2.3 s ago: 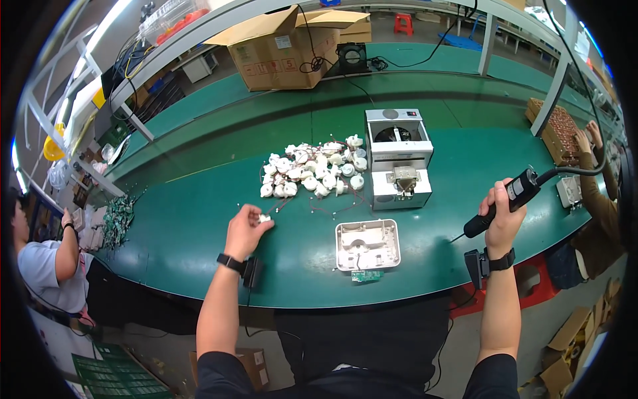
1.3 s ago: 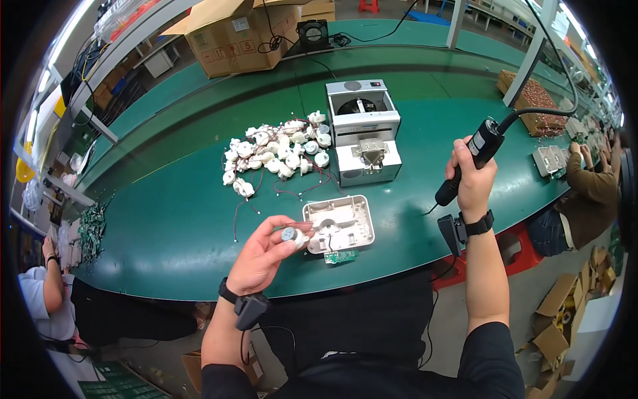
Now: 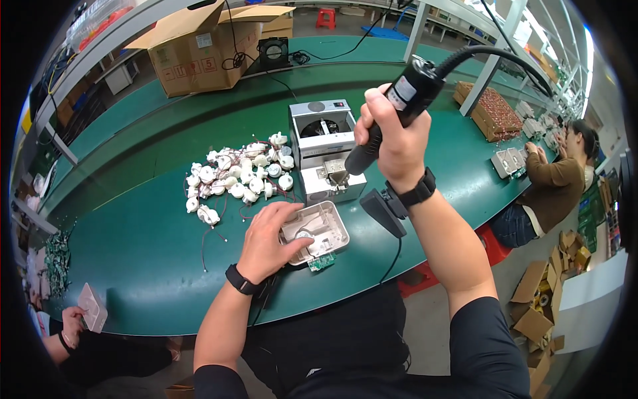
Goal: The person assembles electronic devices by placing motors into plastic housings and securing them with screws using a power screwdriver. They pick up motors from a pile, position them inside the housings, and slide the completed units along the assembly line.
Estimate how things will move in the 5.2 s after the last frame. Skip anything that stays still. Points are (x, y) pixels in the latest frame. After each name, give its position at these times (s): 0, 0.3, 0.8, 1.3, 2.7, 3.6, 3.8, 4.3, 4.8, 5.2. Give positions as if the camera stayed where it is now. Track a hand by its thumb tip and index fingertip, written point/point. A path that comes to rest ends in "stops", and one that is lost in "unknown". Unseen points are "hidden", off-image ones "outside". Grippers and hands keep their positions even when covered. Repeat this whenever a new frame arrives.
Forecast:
black electric screwdriver: (393, 115) (379, 126) (343, 181) (327, 180) (373, 124) (279, 151) (278, 154) (338, 160) (356, 169) (354, 184)
white plastic housing with circuit board: (314, 232) (313, 233) (316, 233) (313, 233) (329, 245) (330, 248) (326, 248) stops
small white motor with wires: (303, 237) (302, 236) (306, 235) (303, 233) (320, 248) hidden hidden (318, 248) stops
left hand: (305, 240)/(301, 208) (302, 237)/(290, 208) (306, 238)/(296, 209) (305, 239)/(294, 209) (324, 256)/(312, 220) (326, 258)/(315, 227) (325, 252)/(315, 231) (307, 230)/(299, 215) (310, 238)/(308, 227) (313, 240)/(309, 220)
right hand: (372, 95)/(373, 97) (354, 110)/(358, 111) (314, 181)/(322, 168) (305, 178)/(313, 163) (356, 95)/(355, 101) (253, 153)/(257, 140) (255, 153)/(261, 140) (318, 144)/(319, 133) (365, 129)/(340, 128) (374, 142)/(341, 139)

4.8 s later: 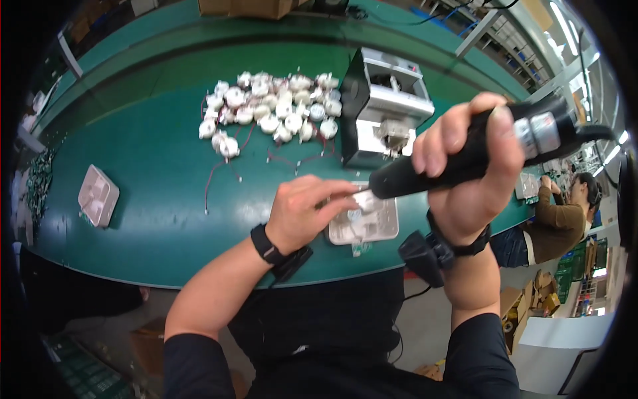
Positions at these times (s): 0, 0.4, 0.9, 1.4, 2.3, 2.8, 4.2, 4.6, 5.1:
black electric screwdriver: (474, 148) (475, 164) (465, 154) (446, 165) (404, 179) (467, 216) (286, 116) (303, 127) (383, 191)
white plastic housing with circuit board: (362, 213) (362, 213) (362, 213) (362, 213) (359, 216) (361, 214) (407, 206) (484, 181) (508, 183)
small white motor with wires: (354, 214) (354, 214) (354, 214) (354, 214) (355, 214) (355, 214) (390, 199) hidden hidden
left hand: (347, 202)/(348, 190) (349, 206)/(354, 182) (355, 210)/(365, 182) (357, 222)/(361, 164) (343, 243)/(352, 180) (341, 250)/(351, 180) (292, 191)/(290, 181) (309, 206)/(304, 195) (366, 250)/(356, 247)
right hand: (501, 114)/(470, 98) (516, 133)/(478, 112) (493, 119)/(456, 102) (468, 135)/(438, 119) (373, 170)/(383, 153) (489, 203)/(474, 173) (356, 224)/(367, 195) (461, 188)/(472, 168) (383, 254)/(390, 202)

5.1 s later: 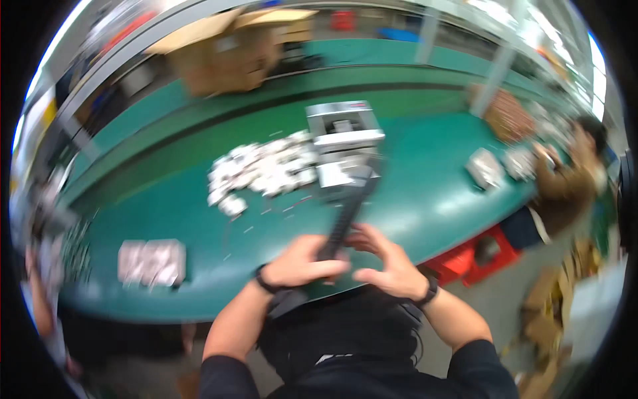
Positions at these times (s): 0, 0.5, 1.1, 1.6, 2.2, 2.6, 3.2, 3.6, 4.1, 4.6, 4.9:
black electric screwdriver: (347, 217) (426, 225) (422, 184) (426, 189) (427, 188) (422, 190) (423, 188) (424, 188) (422, 188) (432, 184) (433, 184)
white plastic housing with circuit board: (165, 262) (163, 269) (240, 259) (335, 227) stops
white plastic housing with circuit board: (135, 261) (126, 274) (192, 274) (277, 248) stops
small white motor with wires: hidden hidden hidden hidden (222, 204) (210, 180) (235, 211) (260, 223) (325, 232) stops
left hand: (343, 267)/(338, 267) (153, 256)/(143, 251) (215, 271)/(210, 275) (299, 237)/(290, 239) (225, 210)/(231, 199) (202, 178)/(208, 174) (220, 210)/(238, 203) (254, 226)/(266, 212) (319, 240)/(326, 223) (324, 240)/(326, 227) (325, 236)/(328, 222)
right hand: (357, 267)/(358, 225) (425, 218)/(423, 193) (409, 166)/(413, 167) (415, 171)/(418, 176) (414, 172)/(417, 178) (407, 176)/(411, 181) (406, 174)/(411, 178) (406, 176)/(411, 180) (402, 177)/(408, 180) (414, 172)/(418, 177) (415, 172)/(419, 176)

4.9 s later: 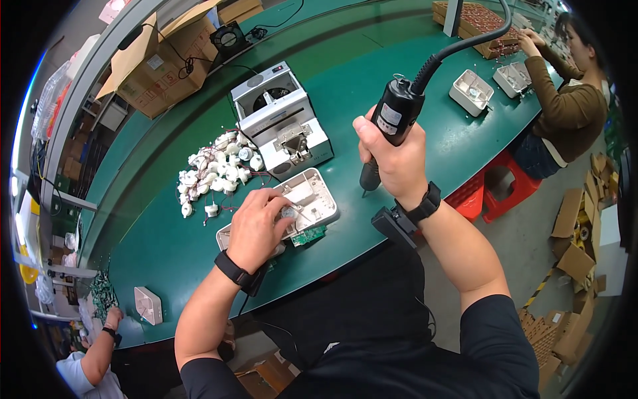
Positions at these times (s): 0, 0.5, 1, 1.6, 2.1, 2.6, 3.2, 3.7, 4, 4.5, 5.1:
black electric screwdriver: (389, 132) (375, 143) (276, 79) (283, 148) (276, 151) (278, 162) (300, 152) (306, 159) (296, 163) (289, 77) (267, 82)
white plastic housing with circuit board: (304, 201) (304, 201) (309, 203) (307, 204) (305, 205) (300, 206) (299, 208) (297, 211) (288, 207) stops
white plastic housing with circuit board: (248, 237) (248, 237) (248, 237) (248, 237) (248, 237) (248, 237) (248, 237) (248, 237) (248, 237) (258, 240) (275, 244)
left hand: (290, 218)/(287, 204) (283, 215)/(273, 189) (291, 218)/(283, 201) (292, 217)/(282, 207) (292, 216)/(282, 207) (291, 215)/(282, 204) (290, 212)/(288, 196) (293, 203)/(292, 196) (262, 195)/(260, 185) (227, 235)/(231, 225) (243, 250)/(248, 232)
right hand: (358, 123)/(367, 126) (340, 137)/(349, 133) (240, 78)/(251, 77) (258, 153)/(264, 137) (248, 164)/(257, 147) (248, 181)/(256, 166) (261, 164)/(268, 156) (275, 173)/(284, 164) (267, 175)/(275, 166) (251, 76)/(262, 81) (237, 73)/(250, 76)

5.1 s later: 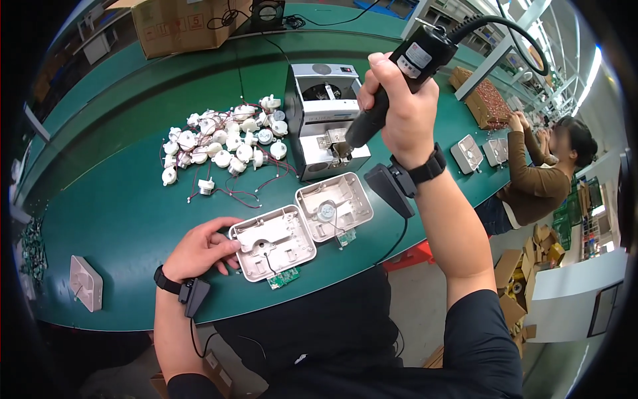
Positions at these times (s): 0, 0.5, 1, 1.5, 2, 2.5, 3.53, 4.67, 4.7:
black electric screwdriver: (399, 87) (384, 170) (371, 172) (410, 145) (409, 111) (452, 187) (477, 239) (374, 230) (363, 227)
white plastic housing with circuit board: (273, 243) (276, 242) (275, 241) (280, 240) (286, 238) stops
small white motor with wires: (205, 187) (205, 187) (205, 187) (205, 187) (205, 187) (202, 183) (232, 253) (276, 244) (277, 243)
left hand: (236, 242)/(241, 222) (239, 229)/(242, 228) (237, 226)/(234, 229) (245, 227)/(243, 229) (224, 216)/(215, 202) (201, 192)/(202, 172) (222, 247)/(235, 237) (279, 252)/(281, 223) (279, 252)/(281, 223)
right hand: (379, 60)/(377, 69) (345, 166)/(354, 146) (333, 173)/(343, 155) (386, 127)/(389, 113) (395, 82)/(394, 77) (435, 172)/(435, 152) (466, 240)/(465, 206) (347, 245)/(357, 197) (336, 242)/(348, 196)

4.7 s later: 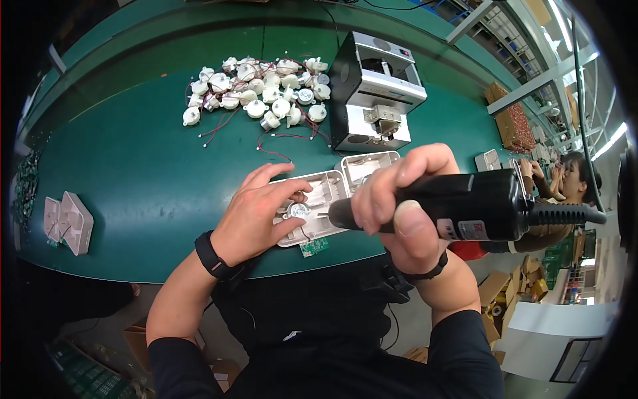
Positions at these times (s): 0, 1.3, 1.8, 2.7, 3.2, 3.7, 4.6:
black electric screwdriver: (429, 205) (470, 101) (412, 163) (492, 230) (516, 282) (532, 295) (487, 237)
white plastic housing with circuit board: (487, 163) (487, 163) (487, 163) (487, 163) (487, 163) (508, 165) (512, 169)
white plastic housing with circuit board: (371, 173) (371, 173) (371, 173) (371, 173) (470, 165) (490, 164) (494, 165)
white plastic housing with circuit board: (311, 207) (342, 192) (339, 194) (350, 192) (435, 176) (466, 163) (471, 161)
small white motor with wires: (366, 181) (366, 181) (366, 181) (366, 181) (471, 167) (497, 163) (517, 170)
small white motor with wires: (298, 210) (332, 197) (329, 196) (339, 196) (432, 179) (463, 163) (491, 164)
left hand: (297, 220)/(307, 189) (327, 227)/(329, 162) (329, 232)/(326, 160) (330, 238)/(328, 162) (415, 211)/(407, 152) (452, 186)/(444, 142) (67, 197)/(66, 181)
right hand: (406, 214)/(413, 171) (463, 69)/(459, 72) (366, 168)/(385, 138) (496, 220)/(496, 204) (511, 274)/(515, 268) (527, 287)/(529, 282) (498, 219)/(495, 210)

